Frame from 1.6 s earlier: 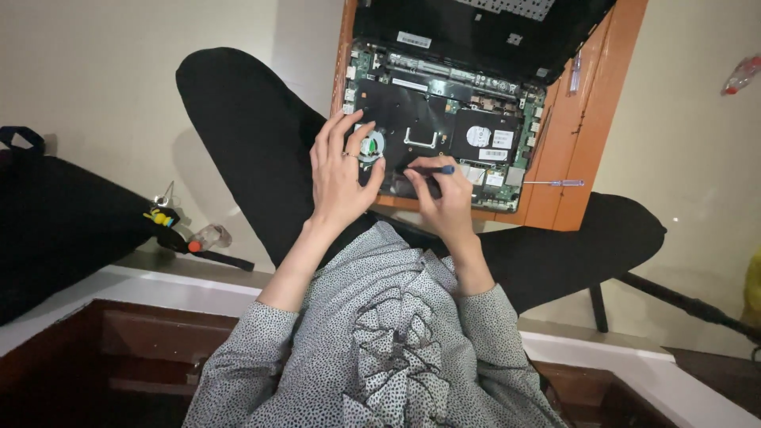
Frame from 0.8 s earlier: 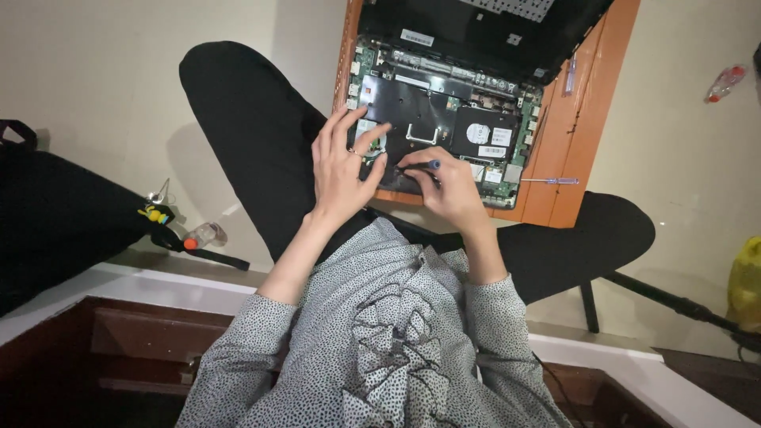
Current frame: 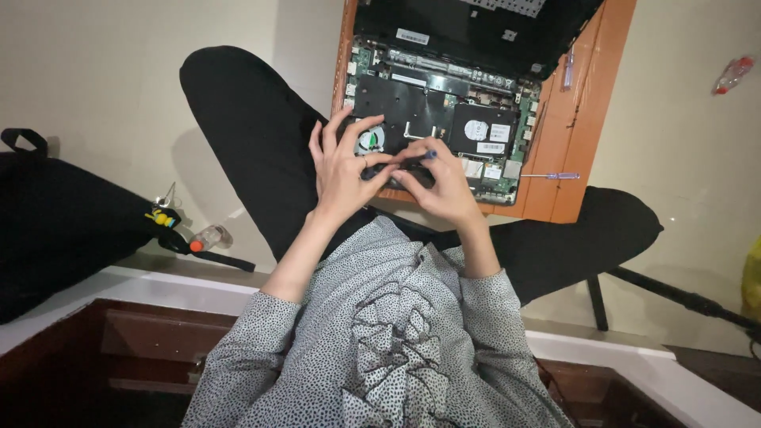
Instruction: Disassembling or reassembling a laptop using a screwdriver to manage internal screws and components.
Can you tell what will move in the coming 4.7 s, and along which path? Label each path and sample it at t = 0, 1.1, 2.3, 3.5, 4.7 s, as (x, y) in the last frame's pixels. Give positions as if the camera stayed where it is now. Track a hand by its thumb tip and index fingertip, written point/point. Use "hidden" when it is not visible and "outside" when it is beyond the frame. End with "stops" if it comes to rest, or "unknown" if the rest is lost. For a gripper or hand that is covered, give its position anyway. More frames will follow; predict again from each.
right hand: (394, 174)/(395, 161) (406, 163)/(410, 160) (411, 164)/(409, 151) (407, 163)/(407, 157) (419, 165)/(435, 144)

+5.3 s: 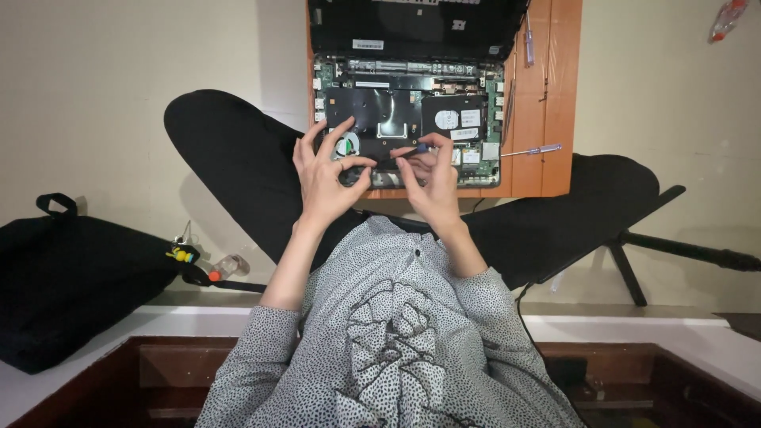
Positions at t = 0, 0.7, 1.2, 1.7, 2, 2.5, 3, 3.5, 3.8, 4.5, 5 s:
black screwdriver with blue cap: (409, 152) (426, 154) (384, 168) (386, 168) (467, 156) (551, 182) (549, 181) (568, 172) (576, 168) (527, 164) (520, 170)
left hand: (369, 171)/(375, 165) (371, 166)/(371, 167) (370, 163)/(368, 167) (374, 162)/(368, 155) (354, 152)/(370, 145) (349, 150)/(358, 142) (336, 149)/(346, 135) (306, 153)/(316, 122) (307, 153)/(312, 123) (304, 155)/(310, 123) (302, 155)/(303, 122)
right hand: (403, 161)/(423, 139) (421, 154)/(432, 139) (373, 173)/(374, 165) (374, 172)/(373, 164) (452, 150)/(451, 145) (540, 176)/(546, 175) (542, 178)/(546, 163) (564, 162)/(559, 156) (590, 154)/(563, 148) (511, 155)/(510, 154) (509, 159)/(506, 158)

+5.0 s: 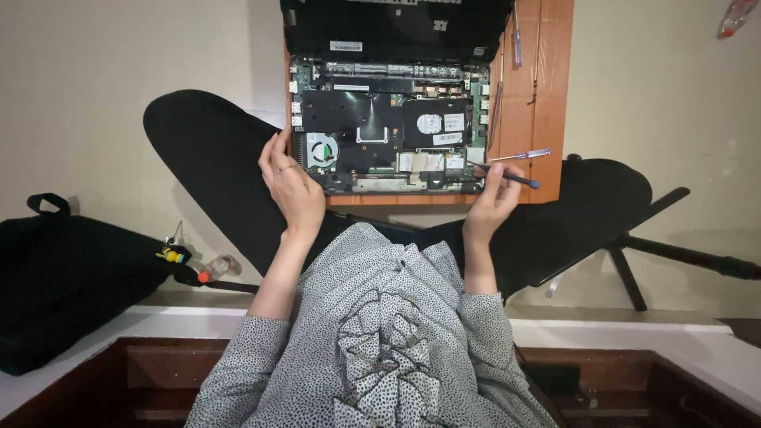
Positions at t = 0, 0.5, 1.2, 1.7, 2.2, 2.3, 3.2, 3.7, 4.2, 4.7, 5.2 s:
black screwdriver with blue cap: (510, 176) (515, 141) (500, 151) (459, 159) (516, 149) (512, 150) (447, 151) (439, 151) (432, 151) (439, 151) (446, 146)
left hand: (288, 160)/(288, 126) (287, 160)/(287, 127) (287, 158)/(288, 129) (285, 161)/(288, 129) (283, 160)/(288, 128) (283, 159)/(288, 127) (287, 159)/(291, 129) (293, 160)/(274, 124) (415, 157)/(413, 148) (423, 159)/(421, 150) (419, 164)/(425, 141)
right hand: (499, 165)/(496, 164) (496, 127)/(490, 131) (483, 144)/(473, 150) (440, 156)/(441, 149) (504, 135)/(500, 134) (498, 135)/(495, 134) (427, 149)/(426, 146) (428, 149)/(422, 152) (429, 151)/(420, 140) (415, 159)/(424, 127) (428, 148)/(426, 132)

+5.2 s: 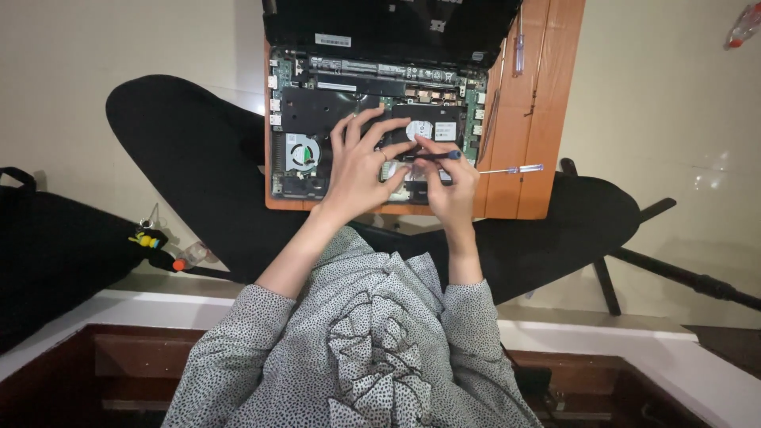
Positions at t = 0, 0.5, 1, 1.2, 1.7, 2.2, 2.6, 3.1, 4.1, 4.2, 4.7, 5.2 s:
left hand: (406, 170)/(414, 147) (405, 162)/(412, 153) (408, 163)/(407, 157) (406, 163)/(405, 158) (404, 159)/(401, 160) (407, 161)/(400, 162) (409, 163)/(402, 154) (405, 162)/(405, 158) (411, 166)/(407, 152) (412, 165)/(407, 158) (405, 166)/(400, 163) (409, 163)/(399, 165)
right hand: (416, 156)/(415, 140) (411, 160)/(412, 156) (412, 158)/(412, 154) (410, 159)/(412, 152) (418, 156)/(411, 151) (417, 157)/(408, 149) (418, 156)/(411, 147) (411, 159)/(419, 153) (422, 156)/(415, 156) stops

